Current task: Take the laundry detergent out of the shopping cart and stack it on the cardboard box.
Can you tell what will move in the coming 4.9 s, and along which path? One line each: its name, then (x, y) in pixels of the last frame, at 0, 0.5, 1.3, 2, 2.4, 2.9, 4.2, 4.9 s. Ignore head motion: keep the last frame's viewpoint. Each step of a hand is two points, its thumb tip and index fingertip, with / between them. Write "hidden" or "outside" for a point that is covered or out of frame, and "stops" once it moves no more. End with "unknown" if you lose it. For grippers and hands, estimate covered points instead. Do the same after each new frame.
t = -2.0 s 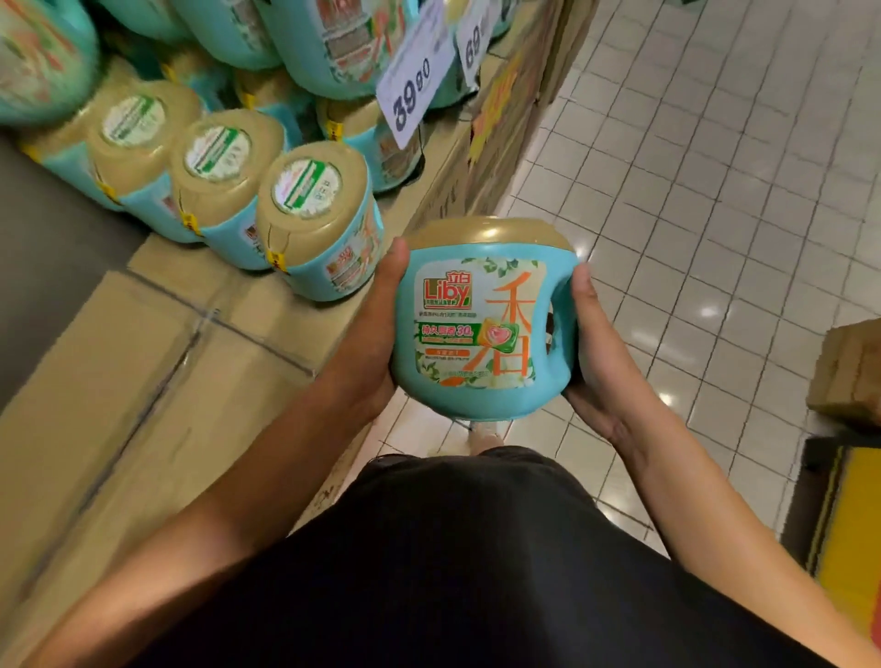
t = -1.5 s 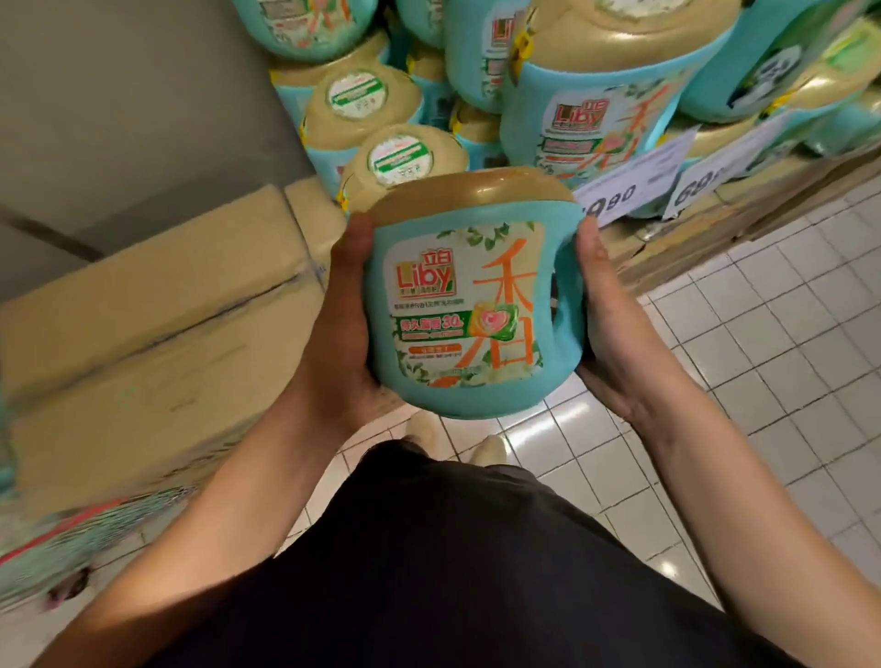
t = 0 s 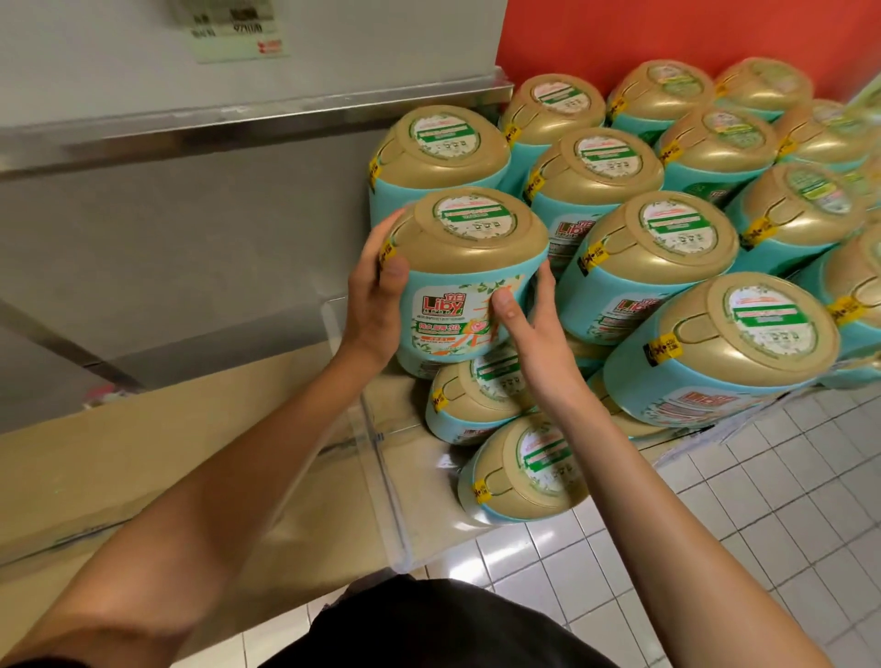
teal detergent tub with gold lid: (465, 273) (476, 252) (467, 252) (467, 252) (467, 252) hidden hidden hidden
left hand: (416, 242)/(416, 215) (430, 254)/(418, 223) (396, 363)/(397, 342) outside outside outside outside outside
right hand: (495, 287)/(535, 245) (473, 301)/(508, 270) (497, 364)/(515, 333) outside outside outside outside outside

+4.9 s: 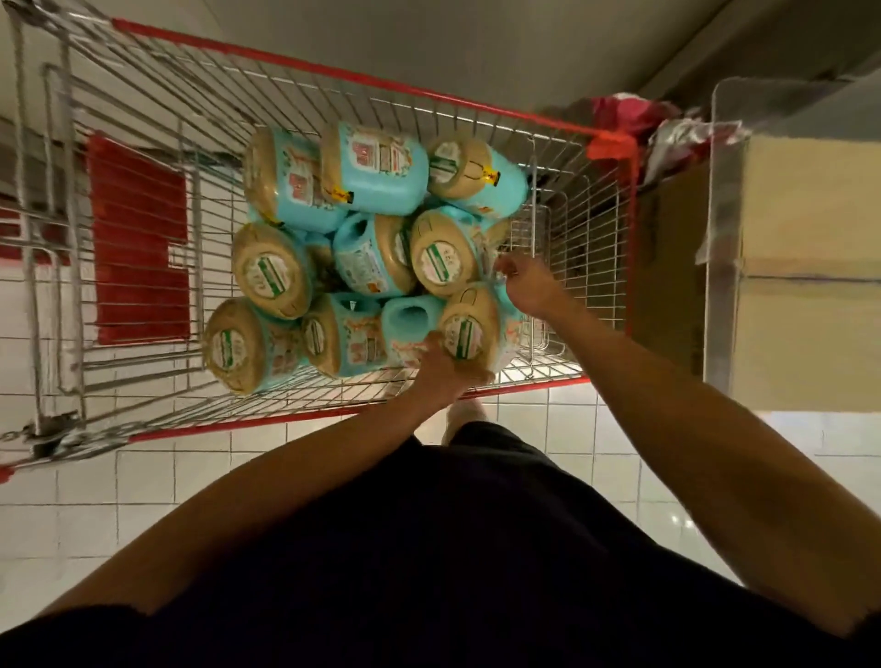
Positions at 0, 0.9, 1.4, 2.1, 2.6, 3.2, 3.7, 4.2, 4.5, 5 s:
teal detergent tub with gold lid: (480, 328) (442, 310) (441, 314) (550, 441) (727, 654) outside outside outside outside outside
left hand: (489, 379)/(444, 339) (409, 283)/(414, 295) (373, 254)/(423, 275) (530, 362)/(562, 397) (785, 612)/(751, 610) outside outside outside outside outside
right hand: (511, 282)/(498, 272) (474, 280)/(467, 282) (512, 283)/(477, 293) (652, 459)/(598, 422) outside/(766, 644) outside outside outside outside outside

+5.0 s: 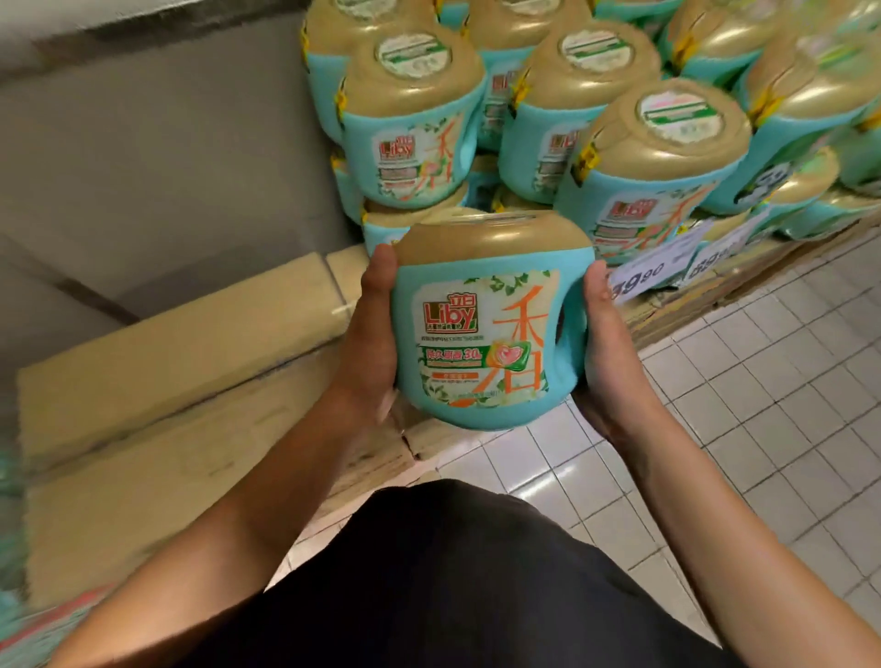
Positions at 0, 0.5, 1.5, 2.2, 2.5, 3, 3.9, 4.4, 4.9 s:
teal detergent tub with gold lid: (491, 320) (444, 198) (467, 168) (469, 178) (469, 181) (469, 181) hidden hidden hidden
left hand: (379, 257)/(443, 264) (375, 165)/(392, 172) (426, 200)/(402, 178) (456, 268)/(405, 224) (441, 275)/(396, 225) (413, 397)/(406, 365) outside outside outside
right hand: (589, 264)/(531, 264) (522, 164)/(492, 167) (517, 206)/(525, 187) (472, 256)/(506, 222) (490, 275)/(517, 235) (535, 370)/(541, 330) outside outside outside

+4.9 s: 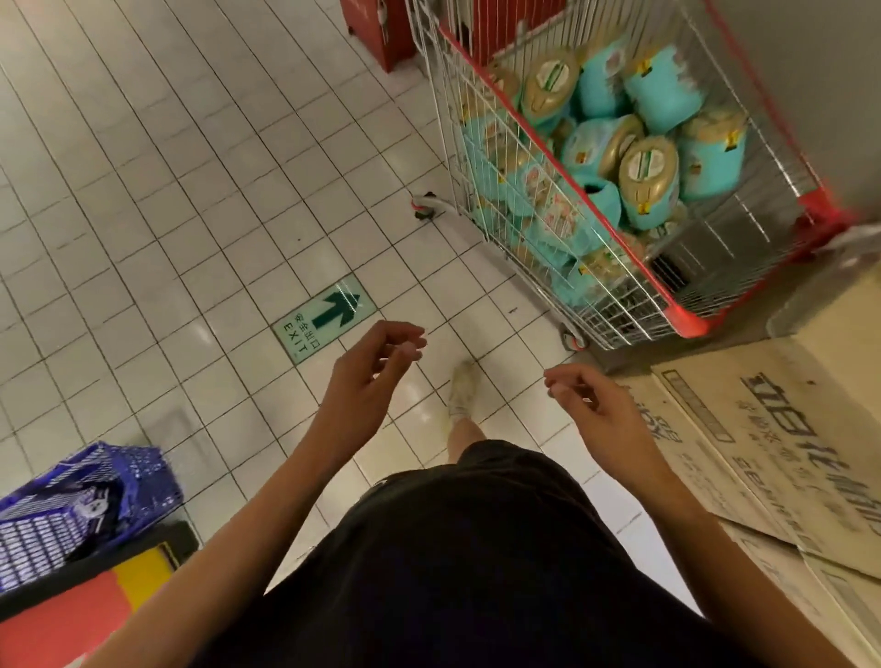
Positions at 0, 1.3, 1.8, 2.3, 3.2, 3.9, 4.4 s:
teal detergent tub with gold lid: (662, 85) (662, 85) (662, 85) (661, 87) (630, 28) (593, 158) (590, 512)
left hand: (408, 344)/(421, 338) (540, 19)/(548, 13) (637, 69)/(635, 73) (672, 56)/(638, 84) outside/(638, 5) (651, 87)/(627, 146) (692, 517)/(649, 519)
right hand: (556, 386)/(544, 378) (637, 50)/(634, 45) (702, 60)/(700, 69) (688, 65)/(685, 87) (711, 19)/(667, 21) (663, 193)/(639, 175) (624, 650)/(610, 566)

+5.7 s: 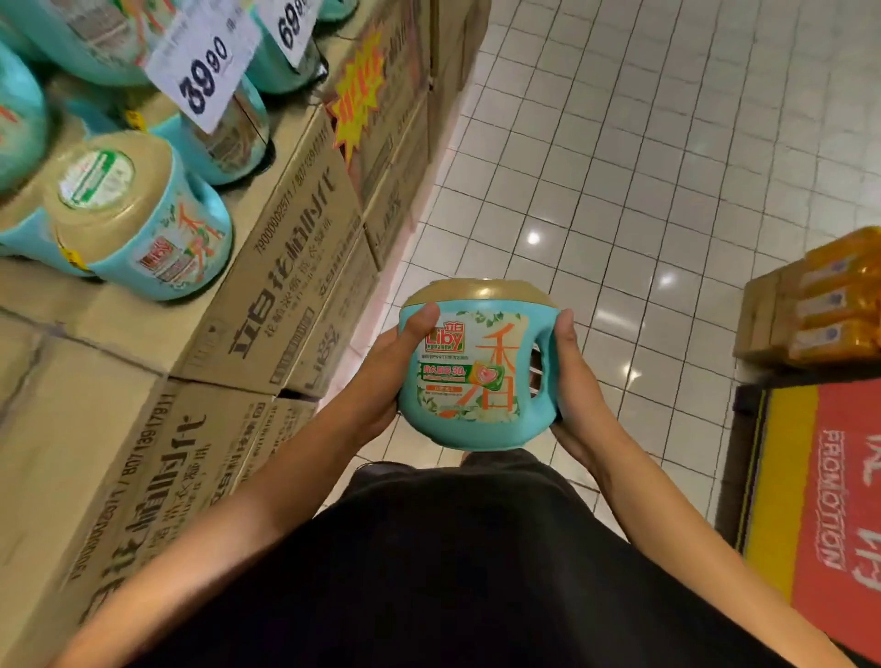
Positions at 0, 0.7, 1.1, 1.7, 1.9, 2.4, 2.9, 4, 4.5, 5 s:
teal detergent tub with gold lid: (479, 365) (302, 267) (151, 210) (117, 171) (111, 180) (116, 188) (122, 194) (106, 179) (106, 179) hidden
left hand: (437, 309)/(459, 324) (167, 212)/(215, 243) outside outside outside (22, 143)/outside (64, 159)/outside (156, 283)/(120, 296) (363, 582)/(349, 583) outside
right hand: (560, 318)/(506, 336) (259, 131)/(256, 203) outside/(12, 81) (4, 49)/(32, 54) (39, 103)/(39, 56) (77, 146)/(71, 83) (105, 149)/(98, 68) (251, 231)/(220, 230) (276, 438)/(256, 461) outside

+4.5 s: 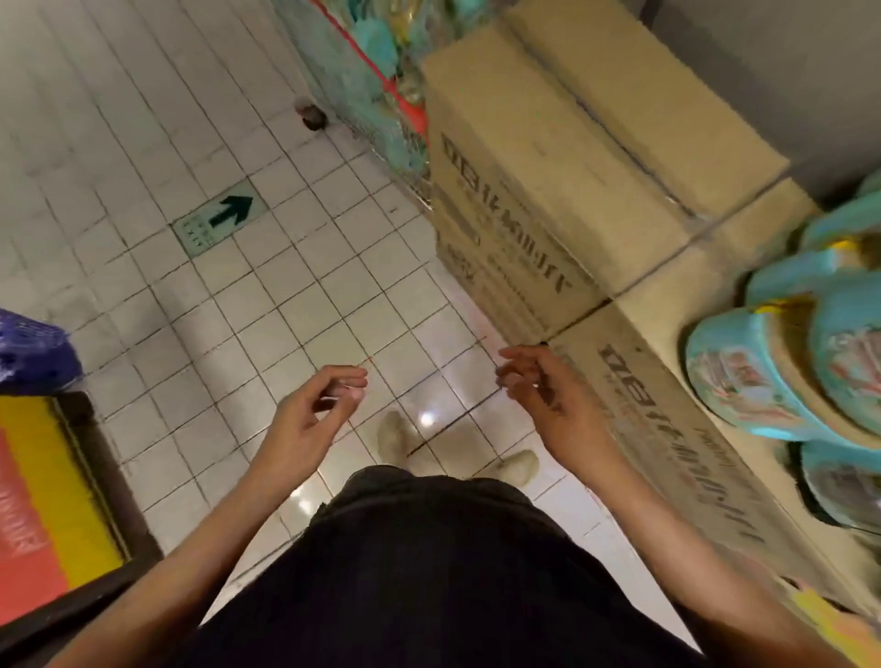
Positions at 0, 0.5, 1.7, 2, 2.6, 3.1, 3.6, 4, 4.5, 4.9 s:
left hand: (362, 390)/(368, 374) (166, 322)/(181, 316) (53, 4)/(69, 11) outside outside outside outside outside outside outside
right hand: (511, 380)/(502, 357) (335, 296)/(316, 283) outside outside outside outside outside outside outside outside

